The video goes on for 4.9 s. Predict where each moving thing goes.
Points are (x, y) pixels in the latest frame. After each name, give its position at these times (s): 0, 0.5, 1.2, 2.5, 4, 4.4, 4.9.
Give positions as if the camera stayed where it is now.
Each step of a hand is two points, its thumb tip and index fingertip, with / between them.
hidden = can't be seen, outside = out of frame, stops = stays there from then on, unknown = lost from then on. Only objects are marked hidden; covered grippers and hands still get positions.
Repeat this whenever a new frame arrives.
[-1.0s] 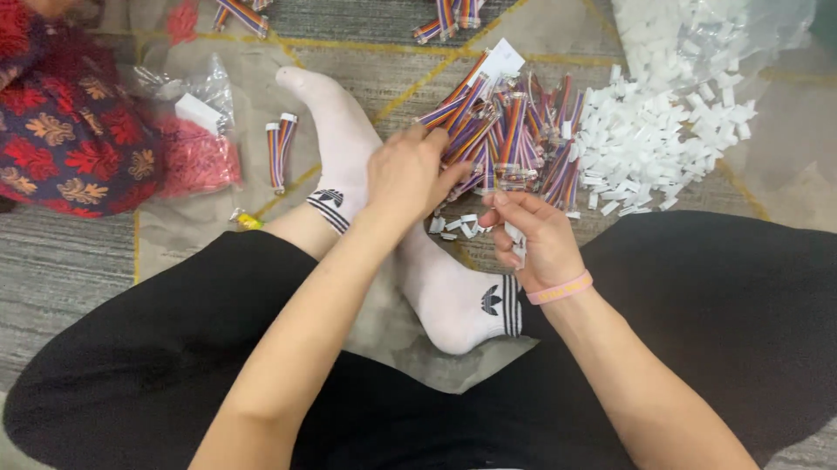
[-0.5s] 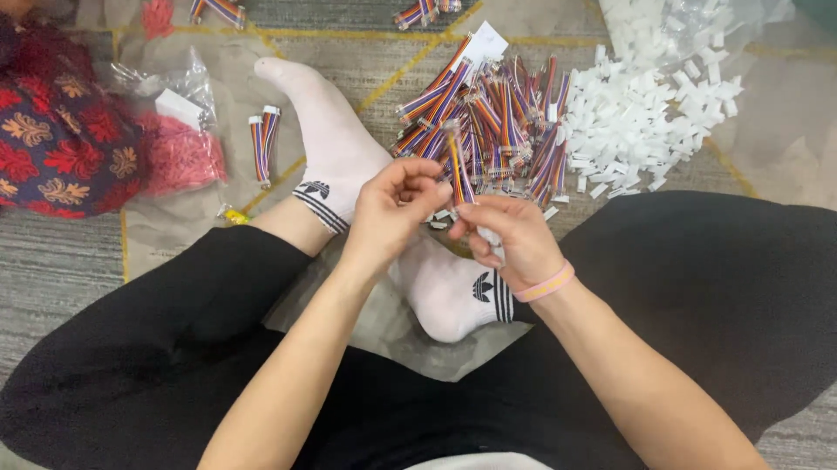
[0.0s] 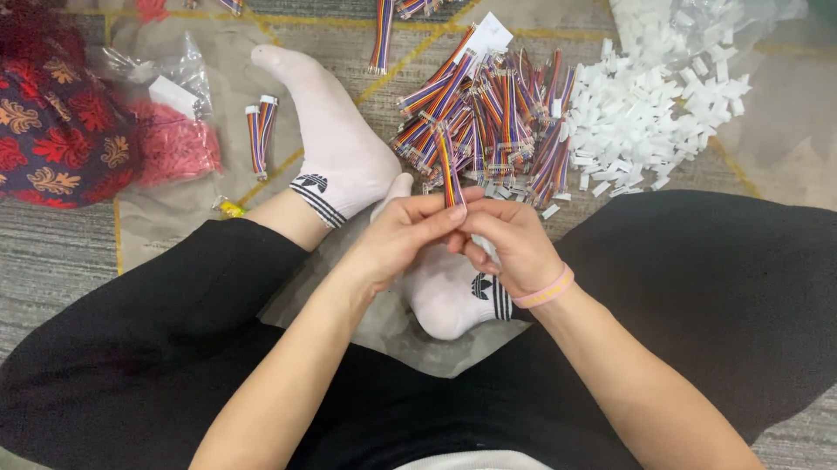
multicolored ribbon cable: (449, 170) (440, 189) (425, 208) (460, 206) (445, 219) (445, 220) (443, 241)
bunch of white plastic connectors: (485, 245) hidden hidden hidden (504, 240) (502, 245) (504, 232)
left hand: (466, 208)/(479, 216) (466, 208)/(472, 213) (421, 174)/(434, 163) (469, 215)/(475, 219) (450, 216)/(460, 223) (450, 223)/(460, 230) (451, 244)/(462, 245)
right hand: (461, 218)/(454, 224) (457, 240)/(455, 253) (451, 247)/(443, 256) (472, 184)/(467, 185) (474, 213)/(457, 187) (470, 213)/(456, 206) (469, 229)/(460, 215)

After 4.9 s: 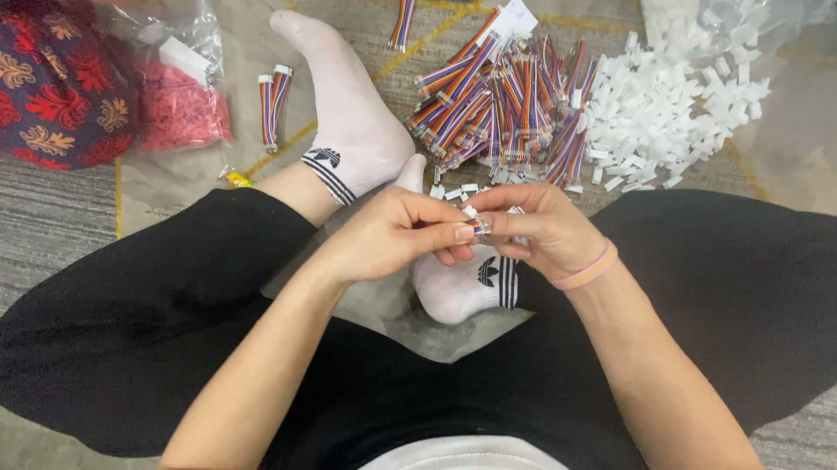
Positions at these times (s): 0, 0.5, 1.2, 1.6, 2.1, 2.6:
multicolored ribbon cable: (455, 232) (423, 241) (423, 240) (433, 232) (437, 227) (437, 218)
left hand: (464, 236)/(474, 237) (451, 235)/(456, 241) (454, 232)/(455, 242) (448, 232)/(451, 241) (443, 233)/(444, 240) (451, 228)/(452, 240)

